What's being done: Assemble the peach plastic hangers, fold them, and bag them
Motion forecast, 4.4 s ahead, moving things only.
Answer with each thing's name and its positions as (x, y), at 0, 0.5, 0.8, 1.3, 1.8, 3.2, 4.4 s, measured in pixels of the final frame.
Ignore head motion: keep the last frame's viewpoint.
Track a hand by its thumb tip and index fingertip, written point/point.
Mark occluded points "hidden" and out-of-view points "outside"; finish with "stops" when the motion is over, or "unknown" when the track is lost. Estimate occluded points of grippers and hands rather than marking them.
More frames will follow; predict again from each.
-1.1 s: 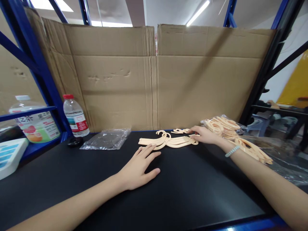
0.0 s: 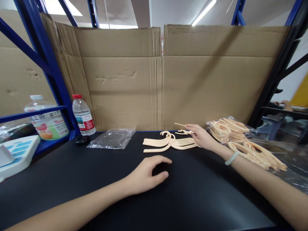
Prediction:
peach plastic hanger body: (171, 145) (171, 145) (171, 144) (172, 143) (181, 143) (178, 145) (173, 145)
small peach hanger end piece: (185, 126) (161, 158) (146, 144) (137, 144) (138, 142) (140, 143) (131, 159)
left hand: (167, 174)/(173, 164) (166, 158)/(162, 158) (157, 148)/(154, 151) (153, 146)/(151, 147) (152, 148)/(150, 148) (151, 155)/(146, 152) (171, 191)/(178, 170)
right hand: (191, 133)/(183, 128) (170, 164)/(159, 154) (181, 149)/(179, 147) (183, 148)/(185, 148) (190, 147)/(191, 146) (187, 148)/(186, 149) (183, 152)/(179, 152)

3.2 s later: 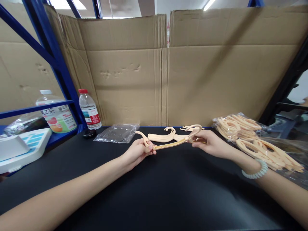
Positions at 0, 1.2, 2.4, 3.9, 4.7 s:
peach plastic hanger body: (183, 140) (178, 141) (178, 146) stops
small peach hanger end piece: (144, 137) (135, 152) (135, 150) (138, 146) (135, 146)
left hand: (155, 150)/(150, 147) (175, 186)/(183, 165) (174, 182)/(176, 162) (171, 177)/(175, 162) (171, 178)/(178, 165)
right hand: (192, 143)/(191, 145) (188, 148)/(183, 148) (181, 154)/(178, 140) (204, 146)/(202, 146) (205, 132)/(196, 128)

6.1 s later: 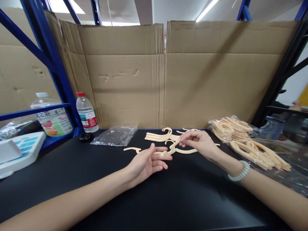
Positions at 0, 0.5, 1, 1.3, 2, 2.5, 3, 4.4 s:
peach plastic hanger body: (170, 137) (170, 137) (171, 135) (176, 133) (177, 132) (175, 134) (171, 132) (177, 152)
small peach hanger end piece: (173, 146) (167, 160) (151, 144) (132, 129) (139, 131) (137, 134) (132, 133) (136, 152)
left hand: (157, 145)/(167, 150) (169, 160)/(166, 162) (157, 147)/(153, 149) (145, 136)/(143, 135) (148, 138)/(146, 140) (147, 144)/(141, 142) (144, 142)/(140, 142) (168, 179)/(171, 175)
right hand: (182, 141)/(181, 141) (188, 140)/(183, 138) (189, 140)/(190, 140) (191, 138)/(189, 135) (191, 138)/(190, 137) (190, 139)/(189, 139) (188, 142)/(187, 141) (202, 154)/(200, 156)

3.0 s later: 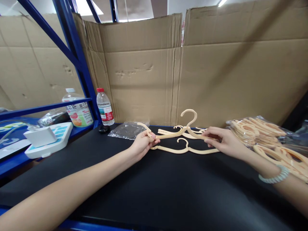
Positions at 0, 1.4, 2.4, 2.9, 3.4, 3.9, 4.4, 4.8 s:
peach plastic hanger body: (186, 129) (191, 150) (192, 148) stops
small peach hanger end piece: (146, 128) (149, 146) (148, 145) stops
left hand: (157, 137)/(153, 136) (181, 176)/(185, 173) (181, 175)/(185, 168) (181, 173)/(184, 159) (181, 173)/(183, 155) (181, 172)/(182, 155) (181, 174)/(188, 164) (181, 175)/(189, 170)
right hand: (204, 140)/(202, 140) (218, 155)/(216, 157) (223, 145)/(216, 143) (229, 154)/(217, 149) (229, 151)/(220, 150) (229, 151)/(219, 150) (229, 151)/(219, 150) (226, 136)/(219, 139)

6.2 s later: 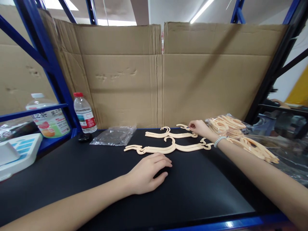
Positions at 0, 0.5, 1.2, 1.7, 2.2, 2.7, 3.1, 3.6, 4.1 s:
peach plastic hanger body: (168, 134) (168, 134) (168, 135) (169, 130) (179, 131) (183, 131) (182, 133) (180, 135) (178, 134)
small peach hanger end piece: (185, 127) (168, 140) (147, 143) (142, 139) (135, 131) (141, 131) (143, 132) (141, 133) (137, 135)
left hand: (166, 175)/(175, 170) (167, 154)/(167, 151) (161, 149)/(156, 152) (157, 145)/(152, 148) (151, 138)/(148, 139) (151, 138)/(149, 140) (151, 140)/(150, 141) (150, 144)/(146, 143) (148, 146)/(144, 144)
right hand: (192, 128)/(189, 129) (174, 143)/(172, 142) (184, 137)/(182, 136) (185, 133)/(185, 133) (190, 136)/(190, 135) (193, 135)/(194, 134) (194, 134)/(194, 133) (193, 135)/(193, 135) (192, 137)/(190, 137)

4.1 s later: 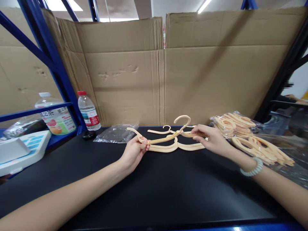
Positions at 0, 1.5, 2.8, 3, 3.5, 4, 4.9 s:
peach plastic hanger body: (180, 132) (177, 134) (179, 148) (179, 147) stops
small peach hanger end piece: (137, 133) (134, 155) (135, 155) (135, 154) (136, 151) stops
left hand: (149, 144)/(144, 142) (177, 187)/(184, 185) (175, 184)/(178, 176) (174, 182)/(178, 174) (174, 181)/(177, 172) (173, 179)/(176, 169) (173, 183)/(179, 172)
right hand: (195, 136)/(193, 135) (194, 143)/(192, 143) (201, 149)/(196, 151) (201, 150)/(197, 151) (200, 150)/(198, 150) (201, 149)/(198, 150) (204, 132)/(202, 134)

